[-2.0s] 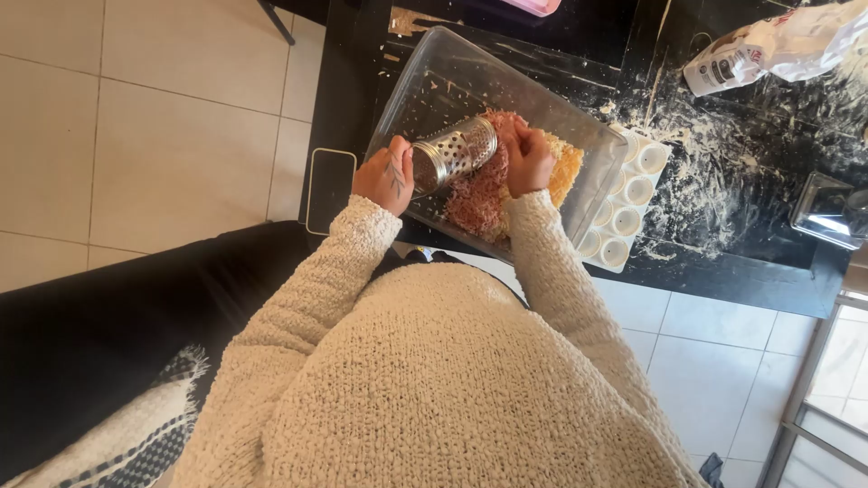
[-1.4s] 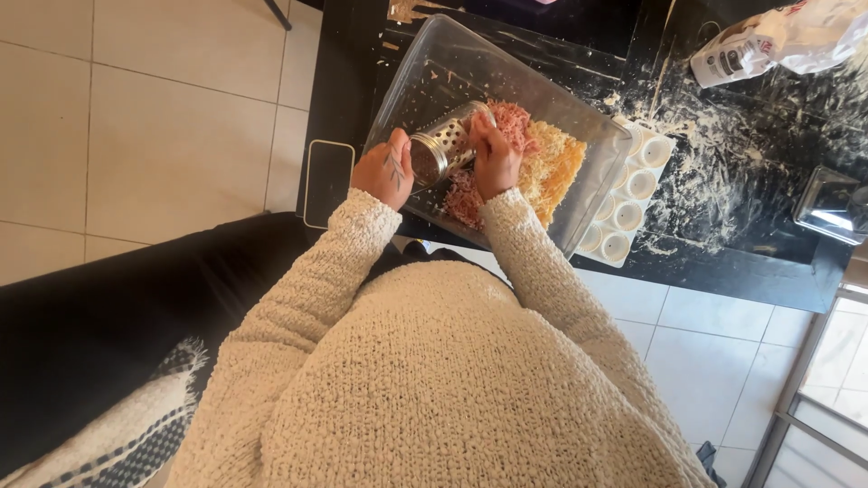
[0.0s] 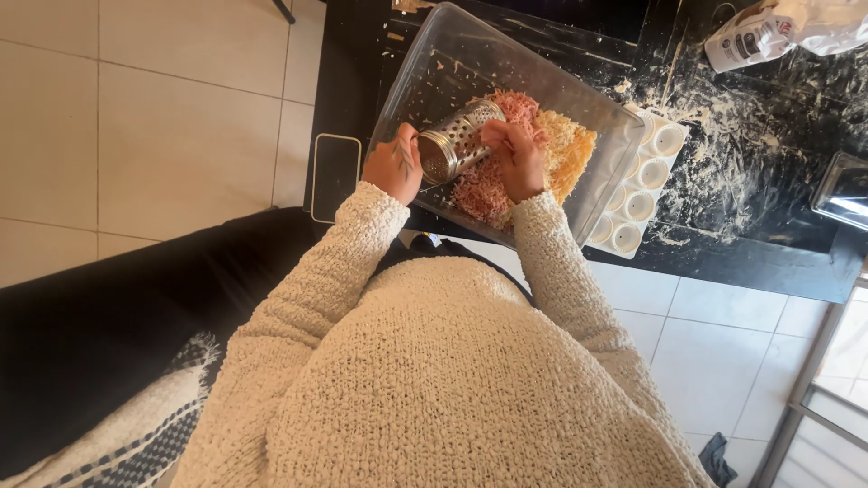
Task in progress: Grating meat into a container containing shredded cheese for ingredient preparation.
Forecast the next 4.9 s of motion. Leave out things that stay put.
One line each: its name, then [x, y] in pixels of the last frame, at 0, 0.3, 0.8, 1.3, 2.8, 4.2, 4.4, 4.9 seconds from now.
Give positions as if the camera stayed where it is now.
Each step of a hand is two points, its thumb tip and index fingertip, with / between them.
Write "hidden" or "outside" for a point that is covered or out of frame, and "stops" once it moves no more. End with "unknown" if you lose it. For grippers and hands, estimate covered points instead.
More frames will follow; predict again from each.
pink chunk of ham: [488, 133] [481, 134] [483, 129] [485, 126] [456, 76] [441, 81] stops
left hand: [416, 138]/[411, 139] [416, 138]/[408, 141] [415, 138]/[409, 142] [416, 139]/[409, 144] [412, 139]/[407, 159] [414, 142]/[403, 149] [416, 141]/[405, 146] [418, 144]/[411, 142]
right hand: [494, 136]/[488, 124] [489, 134]/[478, 125] [511, 123]/[507, 111] [491, 124]/[483, 115] [455, 76]/[456, 62] [515, 117]/[513, 108] [515, 131]/[489, 110] [500, 149]/[492, 113]

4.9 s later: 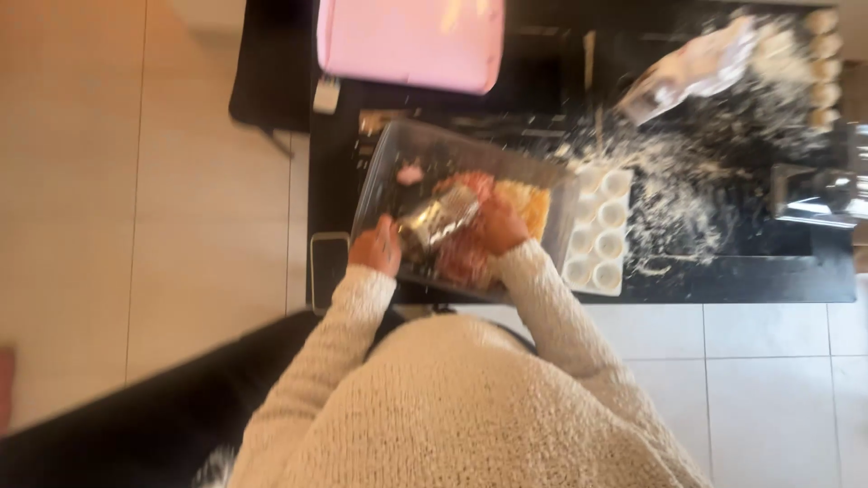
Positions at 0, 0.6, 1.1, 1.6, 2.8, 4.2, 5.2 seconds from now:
metal fork: hidden hidden [500, 243] [479, 209] [477, 201] [481, 192] [486, 192]
right hand: [466, 215]/[452, 188] [499, 274]/[504, 261] [503, 252]/[498, 246] [484, 219]/[480, 213] [484, 205]/[479, 202] [483, 195]/[482, 193] [490, 200]/[489, 199]

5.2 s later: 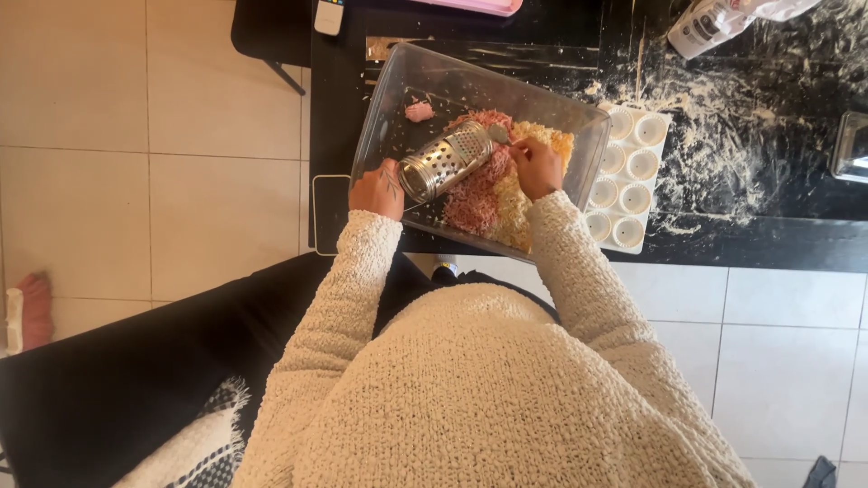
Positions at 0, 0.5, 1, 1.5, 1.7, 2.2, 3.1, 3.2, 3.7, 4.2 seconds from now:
metal fork: [509, 141] [508, 144] [497, 160] [500, 159] [502, 159] [501, 154] [519, 164] [518, 166] [520, 172] [519, 165]
left hand: [396, 164]/[395, 173] [398, 163]/[394, 174] [398, 164]/[394, 175] [398, 168]/[395, 178] [396, 164]/[394, 176] [398, 164]/[396, 178] [380, 157]/[387, 152] [382, 152]/[390, 147] stops
right hand: [512, 150]/[511, 150] [508, 151]/[507, 152] [503, 156]/[504, 160] [508, 161]/[508, 165] [504, 164]/[506, 165] [509, 163]/[509, 168] [531, 165]/[529, 164] [525, 172]/[522, 166] [513, 180]/[515, 180] [518, 170]/[513, 171]

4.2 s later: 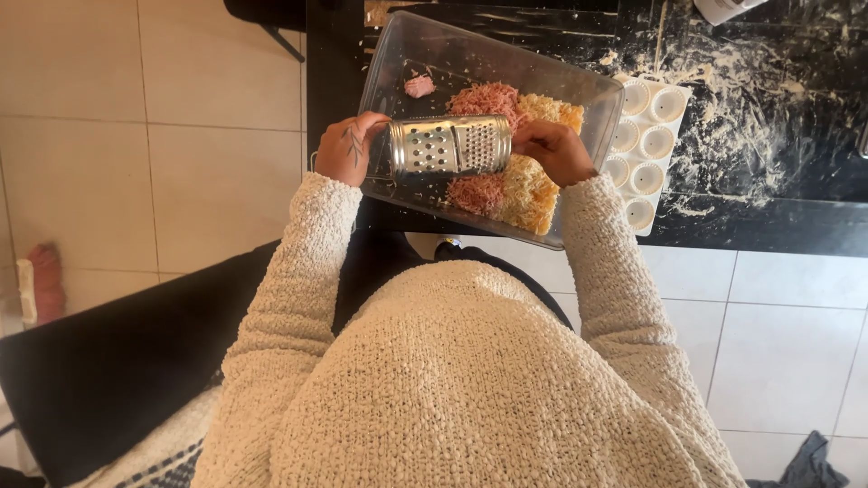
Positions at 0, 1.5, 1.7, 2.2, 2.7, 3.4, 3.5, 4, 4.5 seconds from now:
cylindrical metal grater: [450, 146] [449, 153] [450, 151] [451, 154] [449, 150] [446, 151] [446, 149] [429, 140] [466, 132]
metal fork: [519, 141] [521, 139] [521, 140] [522, 142] [522, 140] [515, 155] [516, 154] [525, 123] [515, 140]
left hand: [375, 129]/[386, 119] [376, 134]/[385, 126] [377, 131]/[385, 125] [377, 133]/[386, 125] [378, 133]/[384, 125] [372, 130]/[379, 124] [370, 133]/[379, 122] [409, 119]/[407, 120] [460, 95]/[448, 105]
right hand: [518, 147]/[513, 147] [516, 147]/[512, 144] [511, 158]/[509, 155] [509, 155]/[505, 153] [515, 150]/[511, 143] [519, 159]/[520, 157] [522, 155]/[522, 156] [540, 138]/[534, 125] [533, 145]/[529, 135]

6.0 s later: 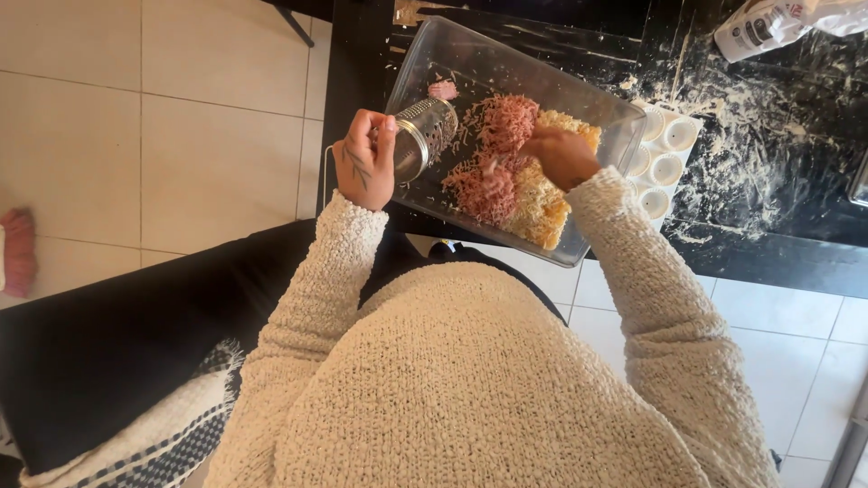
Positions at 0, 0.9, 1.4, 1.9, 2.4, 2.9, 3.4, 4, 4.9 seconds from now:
cylindrical metal grater: [423, 134] [436, 143] [433, 149] [438, 143] [427, 148] [432, 156] [430, 157] [445, 153] [443, 154]
pink chunk of ham: [442, 89] [442, 89] [442, 89] [442, 89] [442, 89] [442, 89] [464, 109] [491, 134] [479, 134]
metal fork: [521, 150] [509, 166] [545, 132] [512, 171] [537, 215] hidden hidden hidden hidden
left hand: [390, 115]/[385, 130] [407, 123]/[401, 139] [412, 128]/[403, 141] [410, 120]/[403, 137] [383, 118]/[389, 141] [396, 149]/[391, 158] [388, 154]/[388, 155] [400, 145]/[400, 144] [401, 141]/[405, 135]
right hand: [530, 154]/[513, 154] [536, 166]/[513, 162] [565, 140]/[550, 133] [534, 173]/[516, 171] [550, 218]/[546, 219] [529, 170]/[529, 163] [439, 101]/[434, 93] [492, 144]/[490, 116] [490, 138]/[479, 125]

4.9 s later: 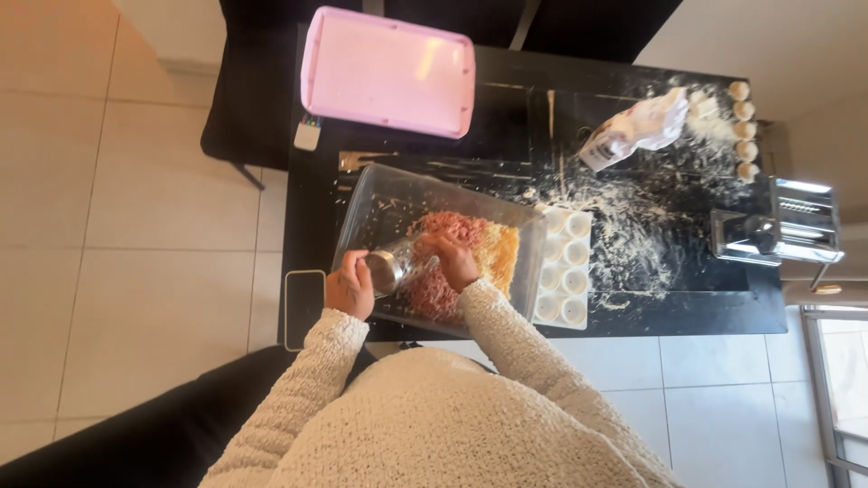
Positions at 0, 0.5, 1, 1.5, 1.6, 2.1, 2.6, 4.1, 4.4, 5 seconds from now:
cylindrical metal grater: [399, 264] [391, 263] [390, 264] [400, 258] [399, 257] [400, 255] [401, 256] [388, 254] stops
pink chunk of ham: [426, 244] [428, 241] [430, 237] [432, 234] [421, 237] [425, 234] [439, 232] hidden hidden hidden
left hand: [361, 259]/[364, 253] [354, 256]/[355, 249] [351, 255]/[355, 250] [357, 253]/[360, 247] [359, 252]/[361, 246] [359, 252]/[360, 245] [357, 254]/[358, 247] [347, 245]/[346, 246] stops
right hand: [435, 246]/[424, 238] [418, 249]/[412, 239] [422, 242]/[408, 238] [436, 235]/[429, 226] [428, 241]/[422, 229] [431, 231]/[421, 229] [439, 230]/[433, 220] [419, 237]/[408, 233] stops

